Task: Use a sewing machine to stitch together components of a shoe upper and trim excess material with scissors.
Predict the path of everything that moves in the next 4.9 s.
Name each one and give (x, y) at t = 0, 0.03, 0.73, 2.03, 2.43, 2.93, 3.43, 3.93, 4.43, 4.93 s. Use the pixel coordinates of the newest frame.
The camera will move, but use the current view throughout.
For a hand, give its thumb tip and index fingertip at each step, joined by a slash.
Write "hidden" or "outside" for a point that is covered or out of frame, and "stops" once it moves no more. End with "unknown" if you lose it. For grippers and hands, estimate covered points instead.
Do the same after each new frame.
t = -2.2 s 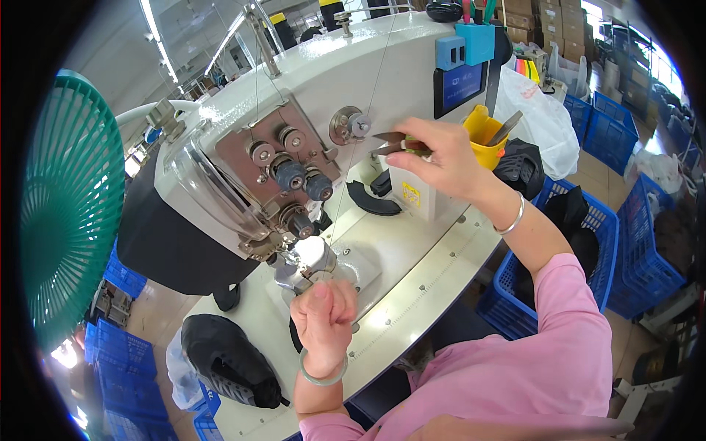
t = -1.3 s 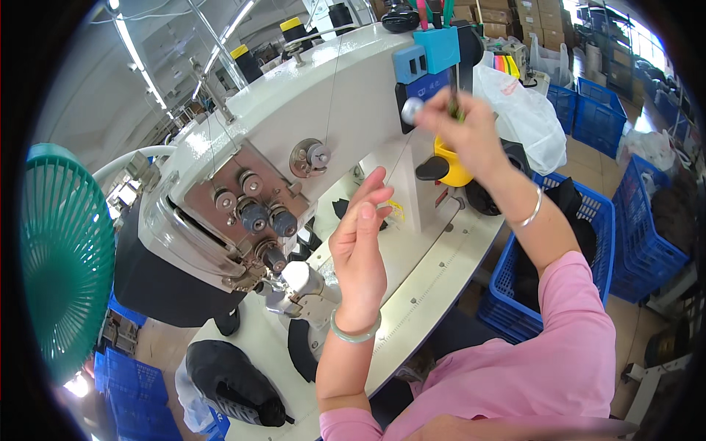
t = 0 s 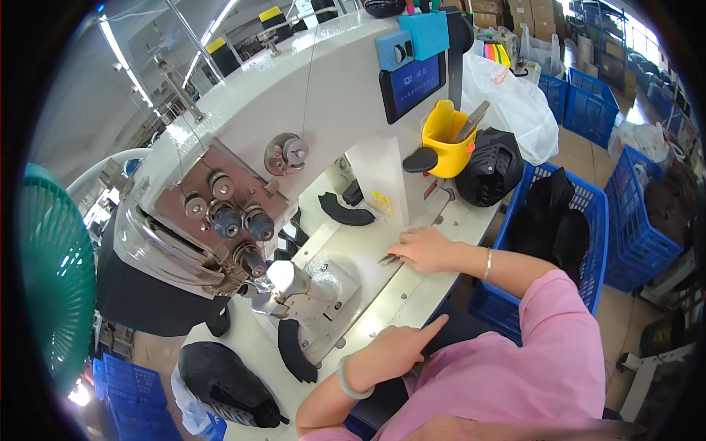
green thread snips: (393, 258) (389, 252) (377, 249) stops
black shoe upper: (489, 166) (489, 166) (485, 172) (293, 334) (272, 301) (275, 293) (276, 295) (272, 291) (268, 294) (269, 284)
curved black toe cap strip: hidden hidden hidden (267, 335) (281, 328) (282, 310) stops
left hand: (423, 353)/(443, 319) (422, 358)/(441, 322) (240, 317)/(234, 312) (279, 334)/(251, 321) (296, 335)/(278, 312) (296, 321)/(284, 304) (292, 317)/(283, 302) (293, 317)/(282, 298) (286, 320)/(279, 304) (286, 320)/(279, 299)
right hand: (400, 257)/(392, 248) (402, 262)/(394, 255) (509, 177)/(512, 158) (355, 304)/(331, 304) (333, 304)/(308, 302) (337, 303)/(309, 304) (340, 295)/(307, 300) (337, 291)/(305, 297) (335, 292)/(304, 295) (328, 286)/(299, 289)

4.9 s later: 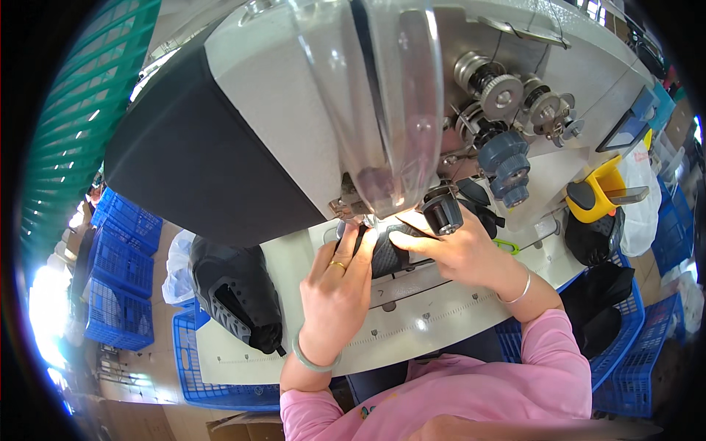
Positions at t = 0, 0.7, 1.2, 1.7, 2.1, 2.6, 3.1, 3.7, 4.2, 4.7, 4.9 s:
black shoe upper: (417, 237) (430, 236) (433, 233) (432, 237) (416, 245) (418, 243) (411, 235) (406, 264) (408, 240) (417, 239) (415, 240)
curved black toe cap strip: (362, 245) (350, 290) (356, 289) (360, 289) (359, 284) (377, 285) (389, 278) (379, 247) (404, 276) (405, 265) (406, 266)
left hand: (361, 261)/(371, 236) (359, 252)/(361, 235) (362, 257)/(365, 237) (366, 256)/(367, 236) (335, 281)/(361, 245) (340, 273)/(370, 247) (351, 279)/(372, 245) (349, 258)/(358, 236) (364, 269)/(375, 250) (365, 263)/(371, 238) (363, 261)/(371, 239)
right hand: (427, 249)/(400, 238) (411, 257)/(395, 231) (406, 257)/(390, 228) (406, 250)/(390, 225) (407, 242)/(400, 225) (412, 232)/(426, 232) (414, 227)/(421, 221) (417, 262)/(396, 250) (424, 273)/(402, 259) (411, 261)/(399, 245) (411, 257)/(396, 245)

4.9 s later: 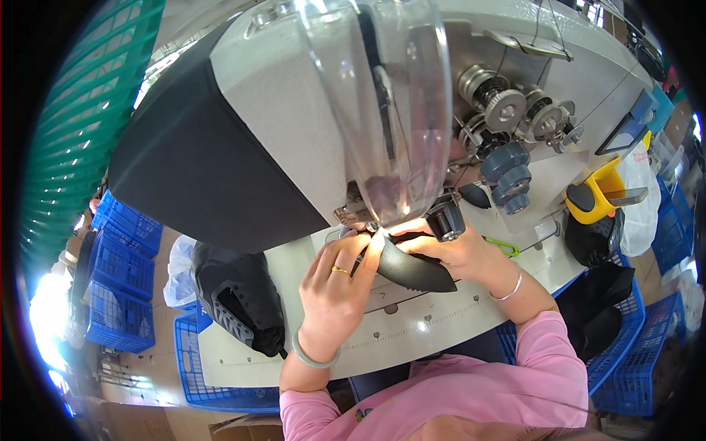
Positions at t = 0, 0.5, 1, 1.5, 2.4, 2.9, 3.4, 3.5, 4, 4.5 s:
black shoe upper: (417, 243) (417, 242) (418, 244) (419, 248) (420, 249) (427, 251) (424, 254) (425, 253) (405, 263) (427, 251)
curved black toe cap strip: (408, 269) (406, 265) (404, 263) (402, 259) (393, 260) (399, 256) (397, 261) (395, 261) (398, 242) (396, 263)
right hand: (413, 260)/(398, 248) (422, 256)/(395, 248) (411, 258)/(396, 247) (413, 261)/(402, 247) (408, 268)/(396, 247) (410, 269)/(398, 254) (408, 270)/(394, 256) (407, 270)/(393, 255) (401, 275)/(391, 255) (403, 278)/(394, 266)

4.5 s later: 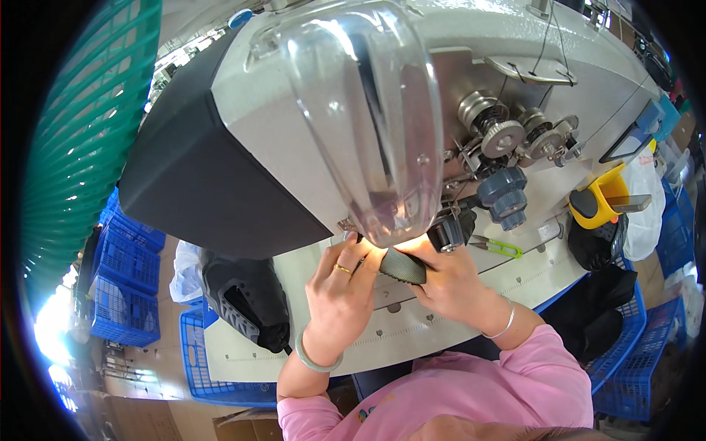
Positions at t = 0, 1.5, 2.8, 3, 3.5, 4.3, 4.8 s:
black shoe upper: (430, 254) (461, 229) (433, 258) (433, 257) (431, 253) (417, 256) (422, 250)
curved black toe cap strip: (399, 265) (401, 266) (398, 268) (399, 265) (397, 260) (392, 240) (394, 261)
left hand: (363, 268)/(379, 249) (361, 266)/(376, 249) (359, 267)/(377, 250) (359, 269)/(375, 248) (358, 270)/(375, 245) (366, 250)/(372, 239) (368, 273)/(379, 251)
right hand: (406, 280)/(397, 268) (413, 280)/(404, 266) (417, 283)/(406, 266) (419, 281)/(409, 267) (417, 274)/(408, 262) (398, 274)/(389, 253) (421, 274)/(400, 256)

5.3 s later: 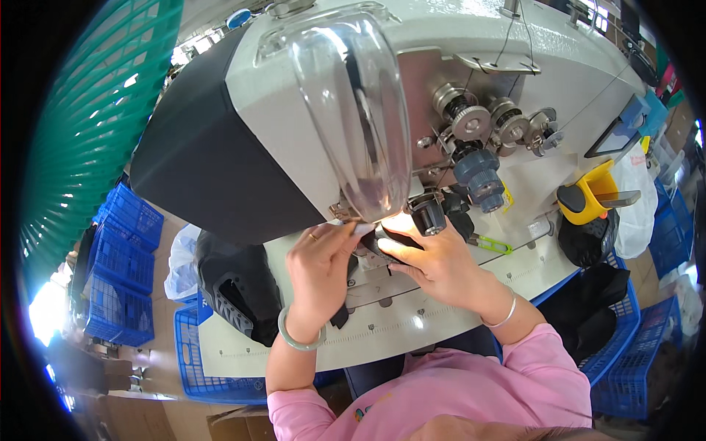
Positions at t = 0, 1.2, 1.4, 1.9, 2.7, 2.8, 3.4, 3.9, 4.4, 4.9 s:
black shoe upper: (410, 243) (423, 234) (426, 232) (426, 231) (429, 239) (430, 238) (434, 236) (431, 239) (419, 236) (413, 239)
curved black toe cap strip: (367, 232) (375, 238) (380, 244) (377, 241) (374, 238) (373, 239) (373, 233) (374, 230) stops
left hand: (354, 251)/(356, 231) (356, 260)/(364, 237) (360, 261)/(372, 240) (362, 257)/(369, 240) (360, 257)/(368, 239) (360, 257)/(368, 237) (361, 250)/(362, 241) (356, 243)/(361, 234) (361, 241)/(362, 230) (365, 240)/(366, 233)
right hand: (398, 267)/(389, 249) (409, 260)/(392, 246) (409, 258)/(389, 246) (399, 272)/(391, 247) (402, 250)/(392, 216) (400, 251)/(392, 217) (394, 251)/(389, 219) (387, 239)/(394, 232) (400, 235)/(397, 223) (393, 218)/(400, 217)

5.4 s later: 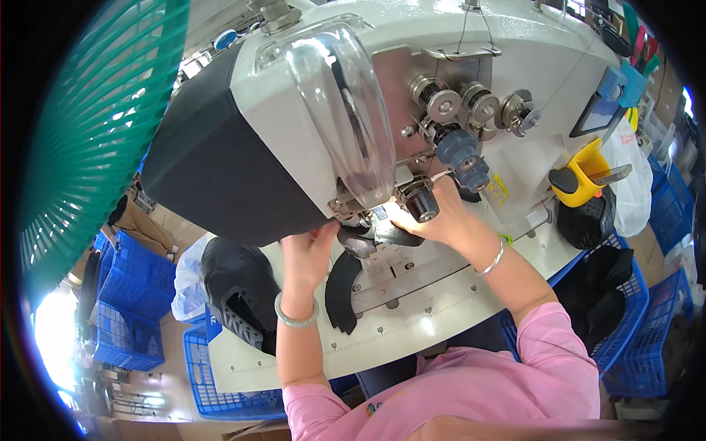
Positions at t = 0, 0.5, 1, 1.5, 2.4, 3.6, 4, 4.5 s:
black shoe upper: (392, 232) (360, 229) (291, 236) (283, 238) (409, 331) stops
curved black toe cap strip: (359, 237) hidden hidden hidden (395, 286) (388, 285) stops
left hand: (330, 223)/(329, 219) (338, 220)/(336, 221) (333, 214)/(333, 209) (258, 199)/(246, 187) (383, 287)/(390, 307) (385, 299)/(391, 293) (376, 311)/(395, 289) (366, 309)/(393, 290)
right hand: (388, 214)/(395, 202) (404, 239)/(393, 221) (406, 223)/(392, 210) (408, 206)/(398, 191) (405, 276)/(404, 297) (397, 265)/(393, 287) stops

